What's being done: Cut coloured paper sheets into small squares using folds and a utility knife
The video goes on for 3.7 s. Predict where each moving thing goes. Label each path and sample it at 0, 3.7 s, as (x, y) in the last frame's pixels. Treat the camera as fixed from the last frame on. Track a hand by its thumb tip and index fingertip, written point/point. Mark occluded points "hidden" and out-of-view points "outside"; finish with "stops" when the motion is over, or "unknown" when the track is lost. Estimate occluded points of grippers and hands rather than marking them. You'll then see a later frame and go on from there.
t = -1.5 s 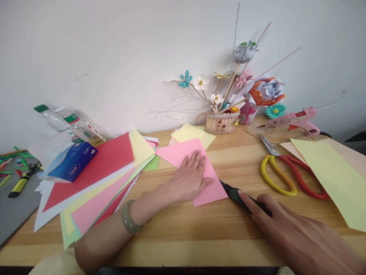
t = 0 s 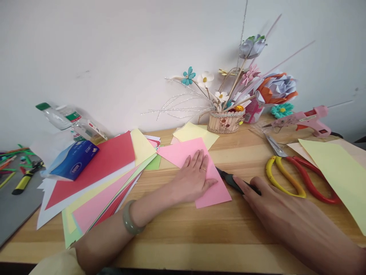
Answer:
pink paper sheet: (194, 162) (213, 189)
dark green utility knife: (236, 183) (264, 202)
left hand: (218, 180)/(207, 156) (209, 211)/(211, 193)
right hand: (267, 196)/(238, 178) (296, 237)/(277, 219)

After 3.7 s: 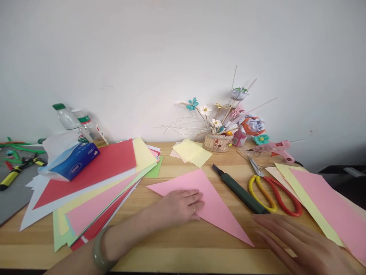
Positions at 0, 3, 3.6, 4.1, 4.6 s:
pink paper sheet: (205, 199) hidden (206, 196) (202, 187) (190, 201)
left hand: (201, 218)/(203, 202) (166, 159)/(167, 161) (168, 198)/(189, 175) (206, 262)/(225, 253) (176, 220)/(182, 208)

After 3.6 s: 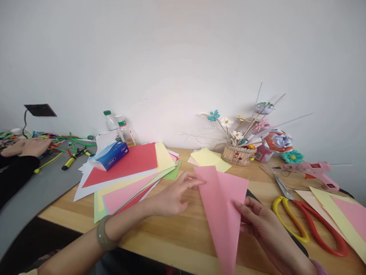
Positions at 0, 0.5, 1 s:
pink paper sheet: (222, 205) (218, 196) (205, 209)
left hand: (185, 200)/(206, 182) (219, 268)/(239, 267) (191, 223)/(196, 214)
right hand: (232, 200)/(234, 209) (224, 205)/(227, 209) (235, 207)/(235, 192)

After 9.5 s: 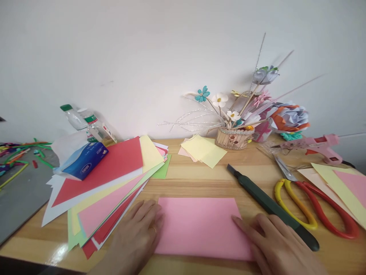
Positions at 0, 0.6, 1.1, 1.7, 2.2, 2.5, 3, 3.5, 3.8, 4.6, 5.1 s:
pink paper sheet: (200, 227) (201, 218) (194, 223) (201, 220) (203, 221) (200, 220) (199, 215) (199, 216) (199, 214) (190, 215) (190, 214)
left hand: (159, 218)/(165, 218) (196, 203)/(196, 207) (211, 222)/(223, 206) (209, 247)/(224, 197) (211, 252)/(223, 196) (223, 265)/(226, 208) (184, 267)/(188, 238) outside/(169, 244) outside/(168, 244) outside/(210, 251) outside/(183, 244)
right hand: (253, 233)/(234, 217) (244, 212)/(229, 207) (229, 217)/(217, 202) (225, 264)/(209, 230) outside/(248, 230) outside/(221, 228) outside/(220, 226) outside/(202, 237) (184, 272)/(172, 246) outside/(215, 241) outside/(224, 238)

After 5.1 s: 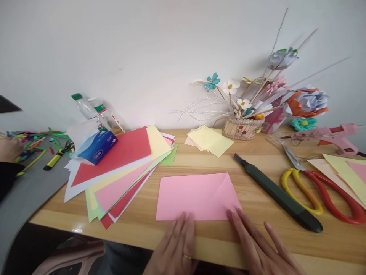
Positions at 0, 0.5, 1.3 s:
pink paper sheet: (197, 197) (199, 197) (191, 211)
left hand: (197, 253)/(191, 223) (163, 241)/(166, 221) (168, 249)/(179, 240)
right hand: (235, 253)/(230, 218) (228, 264)/(234, 217) (284, 217)/(287, 184)

